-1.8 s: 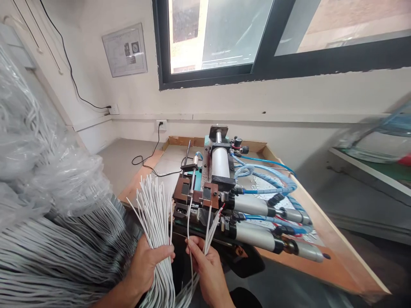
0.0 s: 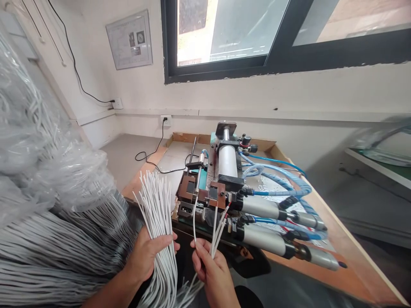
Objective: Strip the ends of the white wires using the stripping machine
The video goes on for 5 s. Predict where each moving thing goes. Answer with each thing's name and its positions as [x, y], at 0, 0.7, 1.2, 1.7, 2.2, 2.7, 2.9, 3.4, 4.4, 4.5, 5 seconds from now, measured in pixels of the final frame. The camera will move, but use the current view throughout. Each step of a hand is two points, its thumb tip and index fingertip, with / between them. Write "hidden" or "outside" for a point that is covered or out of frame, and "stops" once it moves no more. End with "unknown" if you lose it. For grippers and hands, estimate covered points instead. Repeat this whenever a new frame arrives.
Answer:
large bundle of white wires: [162, 235] [162, 237] [168, 241] [166, 232] [168, 234] [167, 236] [167, 235] [166, 238] [162, 240] [162, 241] [145, 234]
bunch of stripped white wires: [215, 243] [219, 242] [204, 243] [210, 234] [204, 233] [210, 237] [209, 236] [210, 239] [199, 260] [196, 263] [225, 273]
left hand: [172, 236]/[171, 232] [175, 240]/[171, 236] [183, 248]/[180, 241] [178, 235]/[176, 230] [182, 242]/[182, 231] [181, 244]/[178, 238] [181, 244]/[178, 237] [179, 246]/[177, 241] [174, 240]/[178, 237] [173, 242]/[175, 245] [155, 223]/[155, 225]
right hand: [197, 240]/[191, 245] [202, 239]/[196, 247] [185, 238]/[182, 242] [193, 221]/[189, 225] [188, 222]/[183, 227] [194, 227]/[189, 230] [193, 226]/[188, 230] [194, 232]/[188, 232] [183, 261]/[179, 276] [182, 266]/[180, 282] [203, 259]/[196, 269]

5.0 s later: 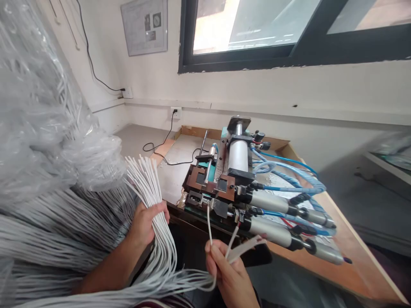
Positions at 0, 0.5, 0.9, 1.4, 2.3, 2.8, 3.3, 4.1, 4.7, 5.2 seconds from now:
large bundle of white wires: [157, 216] [171, 216] [173, 220] [173, 224] [176, 226] [173, 224] [175, 225] [173, 226] [171, 218] [176, 215]
bunch of stripped white wires: [231, 255] [222, 224] [221, 223] [220, 229] [213, 224] [219, 229] [216, 229] [212, 230] [219, 226] [221, 221]
left hand: [167, 206]/[166, 209] [181, 217]/[179, 213] [186, 225]/[183, 218] [188, 231]/[186, 223] [191, 236]/[190, 227] [187, 228]/[185, 222] [189, 232]/[187, 228] [188, 230]/[190, 222] [182, 210]/[180, 206] [187, 208]/[184, 203]
right hand: [210, 242]/[203, 250] [207, 213]/[200, 219] [205, 213]/[198, 217] [200, 218]/[197, 220] [196, 218]/[191, 221] [201, 220]/[200, 227] [196, 221]/[193, 225] [192, 221]/[188, 225] [202, 216]/[198, 215] [204, 210]/[203, 212]

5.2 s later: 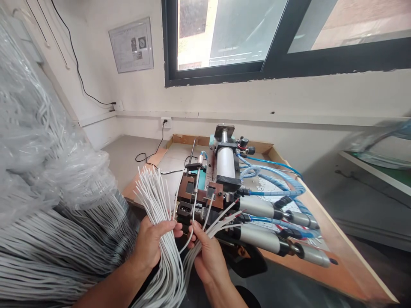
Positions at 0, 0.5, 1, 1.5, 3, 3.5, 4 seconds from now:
large bundle of white wires: [164, 229] [166, 235] [166, 240] [167, 238] [167, 237] stops
bunch of stripped white wires: [211, 232] [206, 230] [210, 239] [200, 237] [210, 237] [212, 236] [205, 229]
left hand: [175, 221]/[173, 216] [179, 232]/[179, 227] [180, 241]/[177, 236] [182, 242]/[183, 236] [183, 240]/[181, 232] [180, 235]/[178, 229] [182, 239]/[180, 231]
right hand: [193, 222]/[193, 224] [191, 222]/[188, 222] [192, 231]/[190, 233] [184, 232]/[181, 235] [192, 227]/[190, 231] [194, 226]/[192, 229] [188, 224]/[184, 229]

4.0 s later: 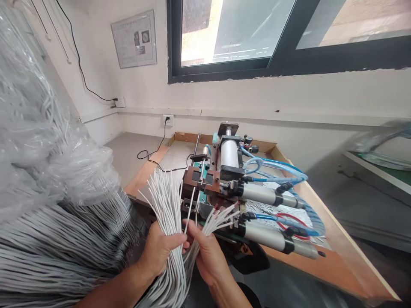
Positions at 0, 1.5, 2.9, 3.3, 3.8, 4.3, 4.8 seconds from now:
large bundle of white wires: [172, 231] [169, 232] [170, 231] [171, 231] [168, 229] [167, 225] [167, 217]
bunch of stripped white wires: [209, 227] [201, 231] [213, 231] [205, 231] [213, 229] [210, 240] [215, 227]
left hand: [186, 236]/[184, 228] [186, 237]/[185, 231] [183, 229]/[183, 226] [187, 236]/[186, 230] [180, 226]/[177, 223] [181, 224]/[179, 220] [179, 212]/[178, 209]
right hand: [192, 221]/[187, 226] [188, 229]/[184, 230] [196, 222]/[197, 226] [189, 227]/[187, 232] [195, 222]/[194, 226] [192, 233]/[191, 232] [197, 220]/[196, 224]

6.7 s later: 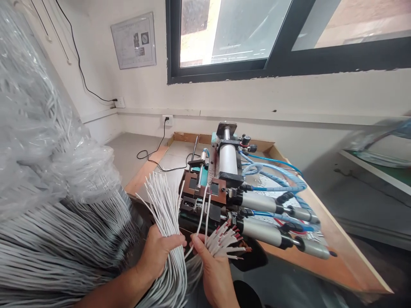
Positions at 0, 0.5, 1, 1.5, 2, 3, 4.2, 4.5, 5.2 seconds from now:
bunch of stripped white wires: [215, 246] [216, 247] [205, 258] hidden hidden hidden hidden hidden hidden
bunch of stripped white wires: hidden hidden hidden [195, 224] [196, 221] [202, 227] [214, 237] [215, 231] [216, 240]
left hand: [184, 237]/[183, 235] [183, 236]/[179, 233] [181, 233]/[176, 229] [181, 232]/[178, 230] [184, 229]/[180, 223] [188, 236]/[186, 228] [184, 233]/[182, 230] stops
right hand: [194, 237]/[195, 237] [196, 240]/[197, 241] [191, 257]/[198, 261] [195, 224]/[190, 228] [196, 217]/[189, 221] [190, 220]/[185, 223] [196, 228]/[193, 234] [197, 221]/[194, 226] [195, 233]/[193, 244]

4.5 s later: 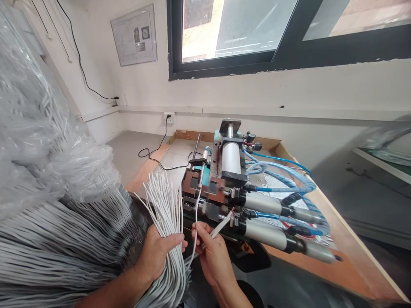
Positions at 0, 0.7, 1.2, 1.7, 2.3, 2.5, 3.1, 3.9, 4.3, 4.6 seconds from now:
bunch of stripped white wires: [215, 233] [216, 242] [214, 243] [205, 228] [214, 226] [210, 223] [213, 231] [215, 252] [203, 238] [214, 243]
left hand: [183, 235]/[180, 232] [182, 235]/[181, 233] [184, 239]/[182, 235] [183, 235]/[182, 229] [182, 228]/[180, 223] [184, 232]/[183, 225] [182, 233]/[181, 229] [180, 234]/[177, 232] [184, 241]/[185, 234] [182, 235]/[178, 229]
right hand: [197, 222]/[194, 226] [194, 234]/[192, 245] [194, 230]/[191, 233] [190, 221]/[186, 227] [196, 217]/[196, 222] [195, 216]/[191, 220] [194, 223]/[192, 230] [193, 243]/[192, 252] [187, 233]/[183, 232] [195, 232]/[193, 234]

